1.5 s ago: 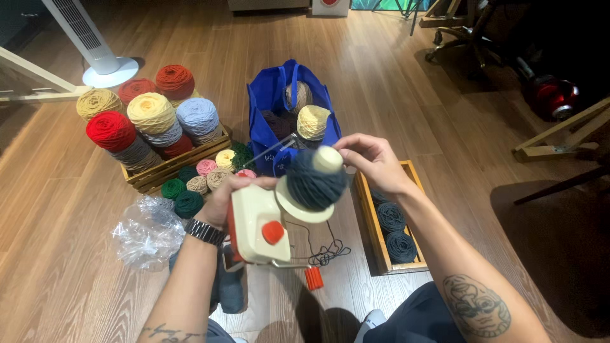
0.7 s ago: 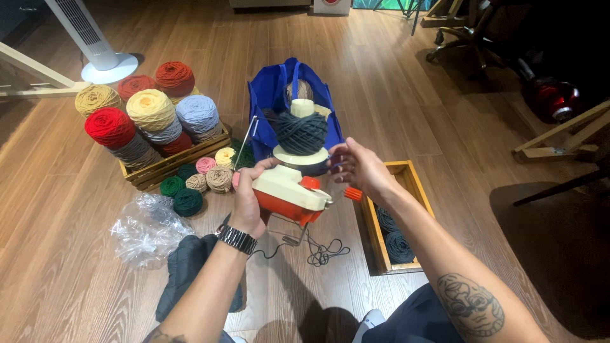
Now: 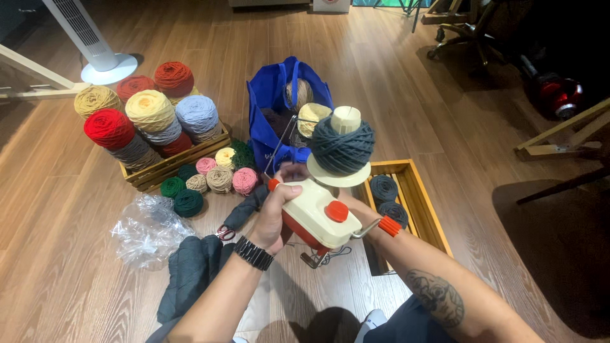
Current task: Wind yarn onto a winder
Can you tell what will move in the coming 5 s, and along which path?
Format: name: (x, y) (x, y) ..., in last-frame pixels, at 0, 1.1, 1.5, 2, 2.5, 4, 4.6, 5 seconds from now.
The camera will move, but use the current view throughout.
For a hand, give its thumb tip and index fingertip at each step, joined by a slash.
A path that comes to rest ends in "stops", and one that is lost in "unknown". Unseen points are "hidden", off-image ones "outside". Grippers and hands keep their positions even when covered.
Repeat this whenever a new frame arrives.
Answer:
cream and orange yarn winder: (324, 195) (286, 172) (275, 169) (275, 168) (276, 172) (278, 170) (281, 173) (275, 173)
left hand: (298, 185)/(295, 163) (268, 169)/(266, 165) (264, 168)/(254, 167) (263, 164)/(260, 163) (260, 170)/(251, 167) (260, 169)/(251, 164) (264, 171)/(255, 165) (257, 171)/(249, 166)
right hand: (295, 200)/(291, 175) (339, 156)/(337, 171) (320, 187)/(312, 182) (330, 162)/(331, 159) (328, 176)/(325, 169) (326, 165)/(324, 161) (331, 175)/(331, 168) (319, 185)/(319, 177)

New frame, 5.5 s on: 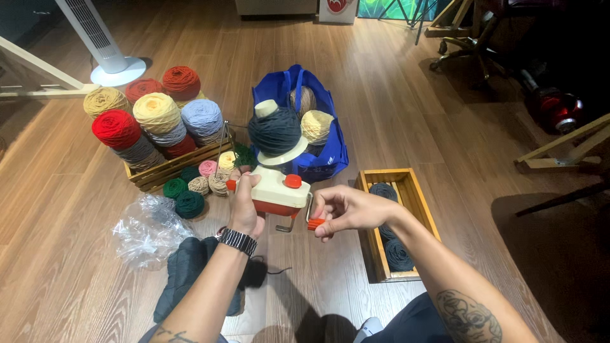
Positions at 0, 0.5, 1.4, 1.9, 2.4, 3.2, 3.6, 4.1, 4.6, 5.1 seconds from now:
cream and orange yarn winder: (277, 178) (285, 178) (274, 175) (291, 179) (271, 173) (279, 177) (279, 175) (283, 178) (272, 173) (290, 178)
left hand: (258, 177)/(250, 173) (268, 177)/(257, 166) (259, 175)/(251, 172) (271, 180)/(263, 171) (250, 173)/(241, 162) (264, 176)/(256, 174) (258, 173)/(245, 170) (264, 175)/(251, 173) (254, 174)/(248, 168) (273, 180)/(262, 172)
right hand: (317, 236)/(313, 224) (325, 211)/(324, 201) (314, 238)/(317, 225) (338, 181)/(344, 170) (309, 226)/(309, 220) (322, 209)/(321, 201) (318, 218)/(318, 214) (332, 174)/(337, 180) (314, 214)/(318, 213) (337, 170)/(338, 173)

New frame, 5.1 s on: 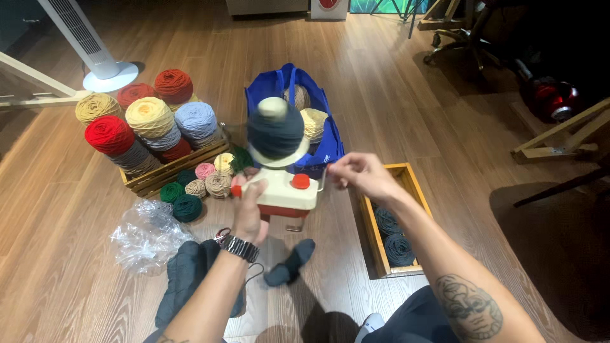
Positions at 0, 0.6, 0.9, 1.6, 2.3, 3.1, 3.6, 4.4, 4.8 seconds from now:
cream and orange yarn winder: (284, 177) (287, 173) (269, 170) (278, 172) (286, 174) (286, 175) (271, 173) (280, 175) (284, 175)
left hand: (267, 180)/(256, 172) (288, 181)/(271, 170) (265, 172)/(247, 165) (280, 174)/(259, 167) (285, 179)/(269, 169) (283, 180)/(266, 168) (269, 175)/(250, 165) (280, 179)/(258, 165) (281, 181)/(262, 164)
right hand: (331, 167)/(332, 170) (335, 158)/(335, 154) (321, 210)/(322, 207) (330, 183)/(328, 182) (338, 162)/(338, 159) (333, 188)/(334, 190) (323, 209)/(323, 206) (329, 186)/(327, 181) (335, 199)/(334, 196)

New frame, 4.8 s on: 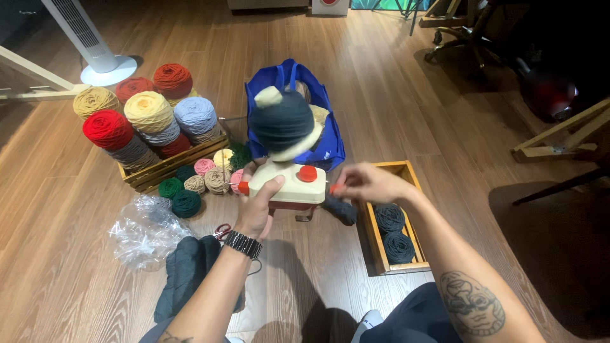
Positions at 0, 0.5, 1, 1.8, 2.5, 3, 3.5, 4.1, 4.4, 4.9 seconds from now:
cream and orange yarn winder: (287, 171) (287, 170) (287, 171) (291, 175) (285, 169) (301, 175) (296, 175) (287, 171) stops
left hand: (284, 177)/(265, 160) (285, 174)/(266, 160) (284, 177)/(265, 161) (293, 181)/(270, 163) (282, 173)/(264, 162) (304, 181)/(281, 167) (293, 179)/(270, 163) (287, 173)/(264, 161) stops
right hand: (337, 196)/(337, 193) (336, 175)/(335, 171) (335, 196)/(335, 194) (335, 215)/(334, 213) (336, 211)/(333, 210) (353, 152)/(350, 152) (338, 199)/(338, 196) (338, 196)/(335, 192) (336, 195)/(335, 191) (336, 188)/(335, 184)

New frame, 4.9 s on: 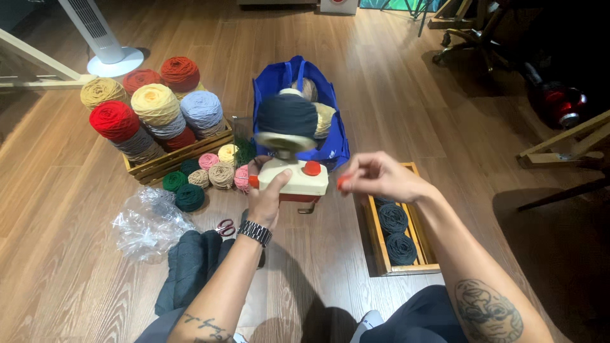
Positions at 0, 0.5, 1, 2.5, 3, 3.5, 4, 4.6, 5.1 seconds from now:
cream and orange yarn winder: (292, 167) (300, 170) (285, 163) (307, 172) (286, 165) (303, 170) (292, 166) (295, 167) (299, 169)
left hand: (292, 171)/(270, 158) (301, 177)/(278, 162) (284, 168)/(262, 157) (308, 181)/(286, 164) (284, 170)/(262, 157) (304, 179)/(282, 162) (298, 171)/(276, 156) (296, 176)/(273, 159) (299, 177)/(280, 162)
right hand: (341, 187)/(340, 182) (342, 178)/(345, 172) (335, 208)/(332, 203) (355, 152)/(356, 148) (335, 200)/(333, 193) (356, 153)/(356, 145) (337, 189)/(336, 182) (349, 167)/(347, 163) (343, 178)/(342, 173)

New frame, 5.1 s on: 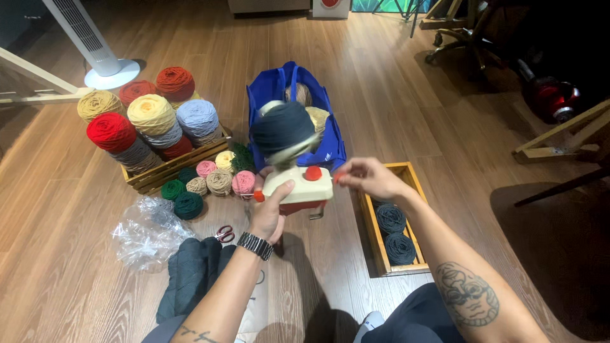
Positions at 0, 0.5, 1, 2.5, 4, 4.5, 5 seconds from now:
cream and orange yarn winder: (295, 172) (290, 173) (298, 177) (304, 180) (251, 158) (238, 156) (255, 164)
loose dark teal yarn skein: (262, 271) (262, 271) (262, 271) (262, 271) (330, 201) (332, 190) (321, 189)
left hand: (294, 181)/(275, 167) (290, 179)/(268, 162) (298, 186)/(276, 169) (294, 183)/(298, 169) (234, 163)/(251, 147) (224, 159)/(239, 144) (238, 166)/(255, 149)
right hand: (338, 180)/(337, 175) (345, 187)/(344, 183) (341, 171)/(342, 162) (306, 203)/(301, 175) (318, 171)/(313, 170) (329, 155)/(324, 158) (318, 182)/(326, 177)

